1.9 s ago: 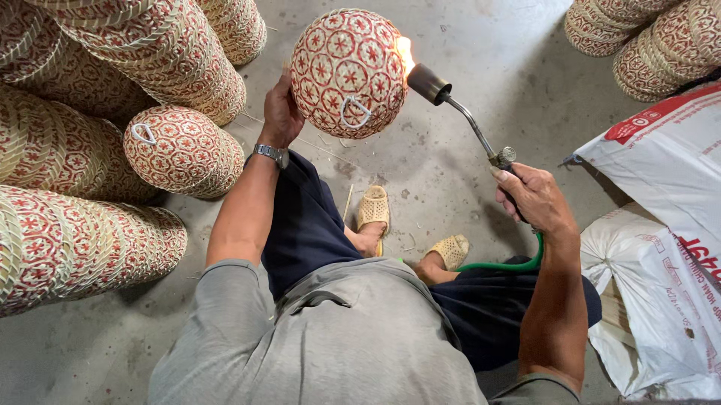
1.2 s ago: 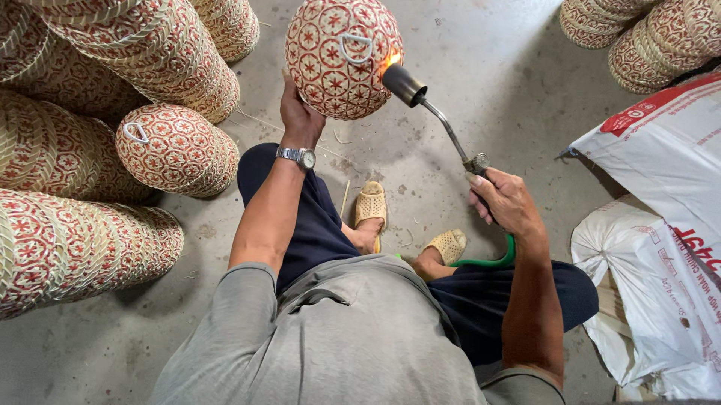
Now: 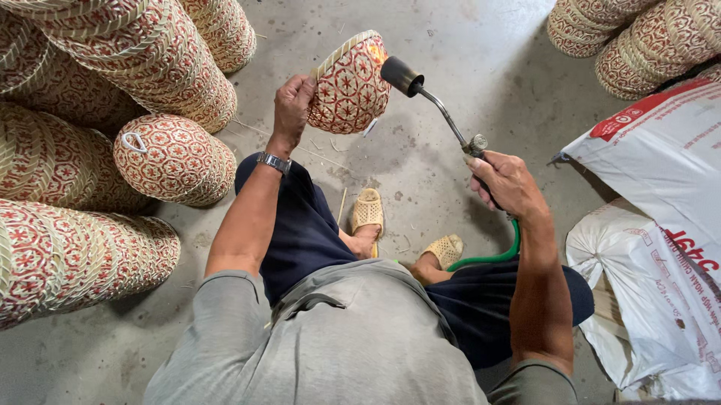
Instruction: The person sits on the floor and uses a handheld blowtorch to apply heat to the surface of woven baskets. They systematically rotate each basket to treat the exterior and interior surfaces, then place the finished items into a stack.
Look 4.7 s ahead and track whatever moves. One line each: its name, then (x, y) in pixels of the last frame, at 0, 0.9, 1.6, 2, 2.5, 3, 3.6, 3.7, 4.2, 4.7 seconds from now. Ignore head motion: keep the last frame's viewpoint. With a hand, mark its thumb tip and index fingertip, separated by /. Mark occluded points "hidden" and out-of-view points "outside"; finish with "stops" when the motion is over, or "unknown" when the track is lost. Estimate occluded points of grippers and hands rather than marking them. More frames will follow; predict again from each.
red-patterned woven basket: (349, 85) (348, 79) (334, 70) (338, 68) (347, 73) (354, 85) (359, 82) (374, 93) (399, 138) (400, 169)
blowtorch with green hose: (460, 137) (439, 161) (439, 167) (469, 153) (454, 146) (471, 142) (467, 135) (454, 124) (461, 110) (458, 118)
left hand: (312, 78)/(320, 89) (312, 95)/(321, 84) (292, 92)/(302, 81) (277, 70)/(288, 70) (310, 73)/(319, 78) (316, 78)/(328, 79) (365, 138)/(367, 138) (374, 153)/(382, 146) (415, 193)/(417, 175) (356, 163)/(357, 167)
right hand: (470, 161)/(469, 180) (451, 181)/(456, 199) (457, 187)/(456, 202) (481, 176)/(477, 193) (466, 171)/(467, 191) (482, 162)/(483, 184) (476, 157)/(480, 177) (463, 153)/(468, 169) (445, 144)/(459, 153) (454, 155)/(465, 159)

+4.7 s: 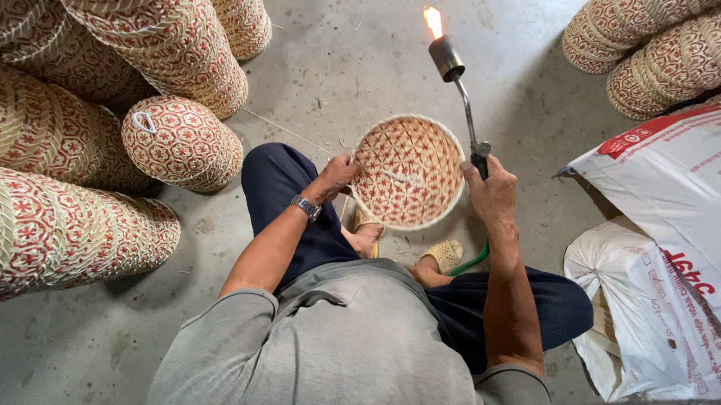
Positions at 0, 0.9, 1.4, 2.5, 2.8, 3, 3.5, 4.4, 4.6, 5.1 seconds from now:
red-patterned woven basket: (407, 172) (374, 91) (349, 78) (145, 105) (142, 120) (158, 119) (169, 119) (152, 127) stops
blowtorch with green hose: (471, 127) (416, 141) (447, 150) (497, 166) (485, 167) (484, 166) (481, 165) (528, 142) (552, 159) (577, 173)
left hand: (364, 163)/(364, 167) (346, 125)/(332, 106) (327, 114)/(315, 99) (134, 145)/(82, 135) (130, 153)/(125, 132) (178, 171)/(166, 142) (204, 131)/(141, 96) (273, 225)/(260, 215) (274, 237)/(275, 237) (365, 203)/(367, 179)
right hand: (464, 163)/(474, 168) (421, 172)/(436, 178) (449, 175)/(458, 189) (490, 192)/(489, 210) (480, 193)/(480, 211) (479, 194)/(480, 213) (479, 195)/(480, 212) (502, 186)/(507, 194) (516, 184)/(521, 186) (536, 190)/(535, 204)

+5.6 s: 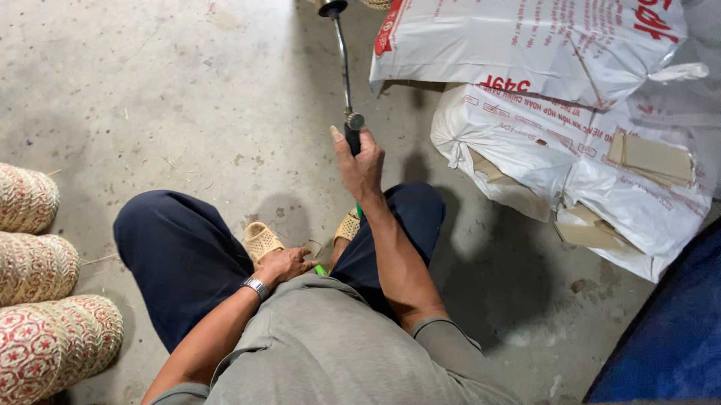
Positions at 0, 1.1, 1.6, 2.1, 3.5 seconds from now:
blowtorch with green hose: (348, 101) (352, 69) outside outside (371, 67)
left hand: (314, 264)/(314, 249) (219, 328)/(216, 326) (226, 255)/(224, 255) (217, 249)/(216, 251) (385, 113)/(398, 88)
right hand: (336, 133)/(345, 140) (340, 105)/(349, 111) (358, 19)/(365, 32) (341, 11)/(346, 27) (363, 130)/(390, 100)

